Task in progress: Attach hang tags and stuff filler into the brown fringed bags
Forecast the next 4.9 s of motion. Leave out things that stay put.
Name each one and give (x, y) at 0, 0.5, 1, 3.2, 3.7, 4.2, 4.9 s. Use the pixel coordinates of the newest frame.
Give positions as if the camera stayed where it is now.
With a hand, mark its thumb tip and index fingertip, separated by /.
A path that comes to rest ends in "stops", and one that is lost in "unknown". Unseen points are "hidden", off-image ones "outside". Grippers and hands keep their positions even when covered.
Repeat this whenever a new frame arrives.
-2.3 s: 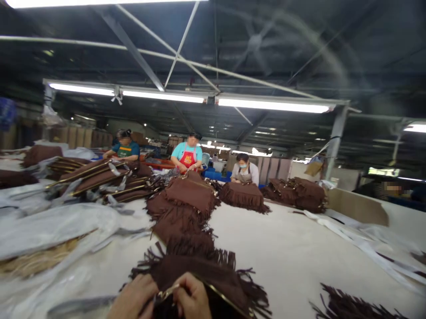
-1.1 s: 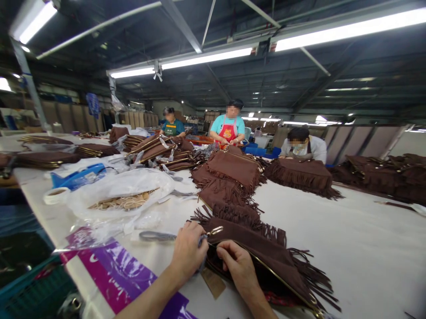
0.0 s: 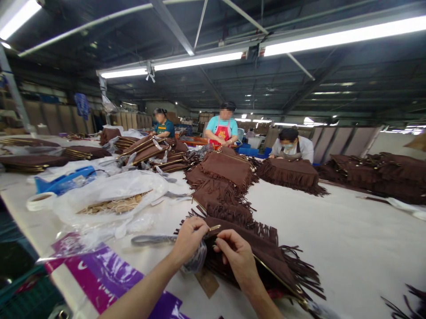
brown fringed bag: (248, 253) (246, 250) (245, 252) hidden (244, 251) (245, 252) (236, 254)
coiled strap in grey wrapping: (195, 257) (196, 269) (196, 274) hidden (178, 265) (178, 266) (186, 273)
left hand: (206, 227)/(210, 237) (212, 232)/(215, 241) (213, 246)/(211, 251) unknown

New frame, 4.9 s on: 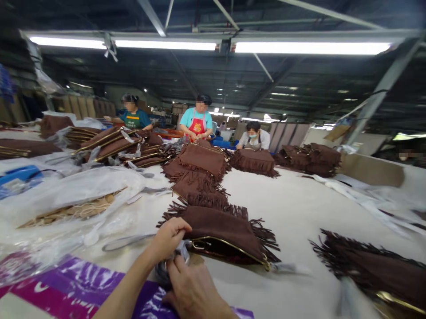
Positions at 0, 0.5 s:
coiled strap in grey wrapping: (173, 261) (218, 265)
left hand: (183, 232)/(191, 234) (194, 235)/(199, 238)
right hand: (163, 305)/(169, 271) (227, 293)/(221, 281)

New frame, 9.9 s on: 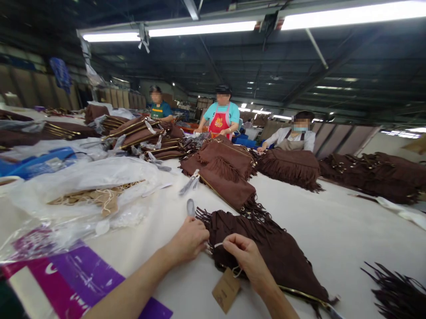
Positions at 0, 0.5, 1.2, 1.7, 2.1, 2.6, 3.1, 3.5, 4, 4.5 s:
brown fringed bag: (263, 250) (267, 252) (266, 253) (266, 252) (267, 253) (269, 253) stops
kraft paper hang tag with string: (226, 290) (228, 291) (225, 290) (224, 290) (224, 289) (224, 288) (233, 284) (228, 277) (227, 278) (224, 223)
left hand: (207, 246)/(207, 247) (205, 238)/(206, 242) (211, 236)/(212, 239) (202, 250)/(200, 259) (208, 247)/(209, 254) (208, 245)/(210, 249) (207, 235)/(207, 234) (214, 240)/(215, 242) (214, 240)/(210, 244) (209, 231)/(204, 231)
right hand: (223, 242)/(226, 251) (223, 244)/(226, 253) (217, 244)/(212, 245) (215, 242)/(213, 251) (217, 240)/(215, 249) (217, 240)/(214, 247) (212, 238)/(209, 242) (217, 234)/(217, 242) (218, 234)/(219, 245) (228, 238)/(225, 227)

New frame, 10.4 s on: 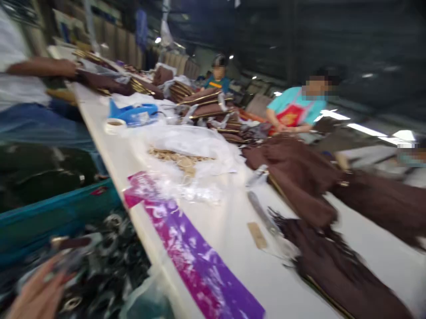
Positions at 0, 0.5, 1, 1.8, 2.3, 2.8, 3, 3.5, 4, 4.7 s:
brown fringed bag: (336, 270) (336, 270) (326, 265) (340, 284) (334, 286) (333, 281) (339, 282) (334, 280) (340, 291) (345, 294)

